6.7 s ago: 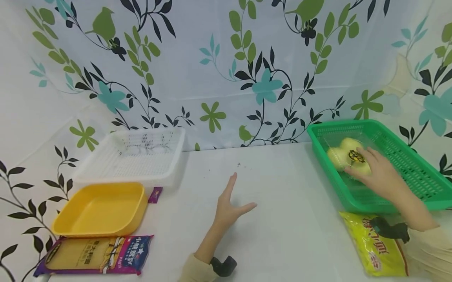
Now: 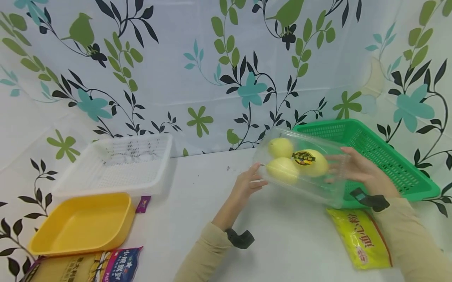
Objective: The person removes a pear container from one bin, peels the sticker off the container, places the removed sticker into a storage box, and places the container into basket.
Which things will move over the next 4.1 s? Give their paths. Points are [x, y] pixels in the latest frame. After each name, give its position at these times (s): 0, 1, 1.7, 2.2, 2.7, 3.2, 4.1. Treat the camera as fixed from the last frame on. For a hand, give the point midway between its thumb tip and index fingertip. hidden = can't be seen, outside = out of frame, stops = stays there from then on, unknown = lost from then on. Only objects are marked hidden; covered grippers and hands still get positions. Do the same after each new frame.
clear plastic pear container: [302, 165] [261, 188] [250, 205] [250, 215] stops
oval label sticker: [304, 158] [265, 183] [256, 198] [255, 207] [253, 207] [253, 207] hidden
left hand: [254, 165] [223, 196] [213, 215] [209, 223] stops
right hand: [323, 152] [289, 163] [278, 186] [278, 192] [278, 184] [247, 195] [244, 210]

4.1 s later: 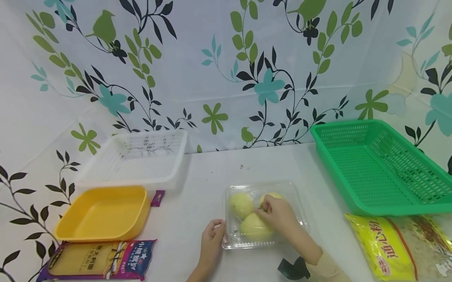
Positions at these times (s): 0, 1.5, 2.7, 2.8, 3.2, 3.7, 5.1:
oval label sticker: hidden hidden [266, 205] [267, 205] [271, 208] [275, 207] [282, 206]
right hand: [257, 210] [261, 208] [261, 205] [262, 205] [269, 204] [274, 203] [286, 202]

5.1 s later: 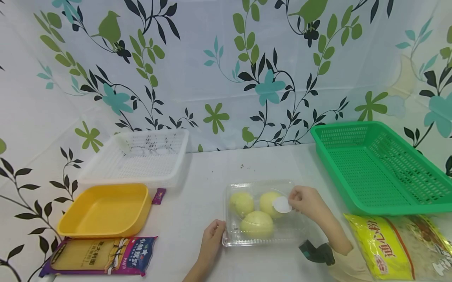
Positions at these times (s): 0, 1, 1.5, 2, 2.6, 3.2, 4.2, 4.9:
oval label sticker: [282, 204] [277, 194] [261, 179] [235, 171] [204, 176] [173, 184] [139, 195] [138, 205]
left hand: [222, 224] [222, 224] [217, 218] [217, 222] [177, 213] [124, 221] [115, 228] [114, 229]
right hand: [286, 201] [280, 194] [263, 176] [236, 168] [209, 174] [178, 179] [145, 192] [143, 201]

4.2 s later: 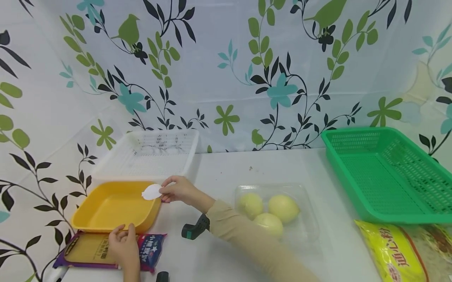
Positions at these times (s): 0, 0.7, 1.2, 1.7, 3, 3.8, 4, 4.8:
oval label sticker: [152, 192] [149, 202] [144, 210] hidden hidden hidden hidden hidden
left hand: [126, 224] [125, 225] [125, 225] [126, 225] [155, 202] [194, 201] [199, 201] [225, 210]
right hand: [158, 189] [154, 199] [148, 206] [147, 208] [171, 191] [260, 180] [275, 179] [310, 198]

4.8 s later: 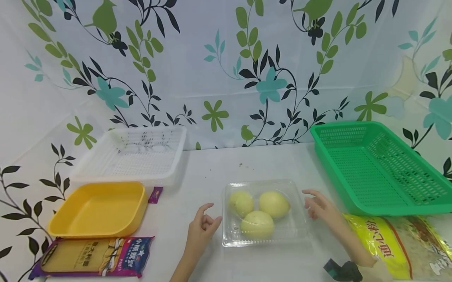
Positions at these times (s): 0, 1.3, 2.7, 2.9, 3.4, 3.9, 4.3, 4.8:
clear plastic pear container: [263, 213] [261, 210] [246, 194] [246, 191] [241, 176] [221, 161] [207, 155] [192, 153]
left hand: [214, 211] [225, 222] [209, 202] [209, 199] unknown
right hand: [300, 195] [291, 205] [278, 193] [277, 191] [272, 176] [253, 160] [239, 154] [221, 153]

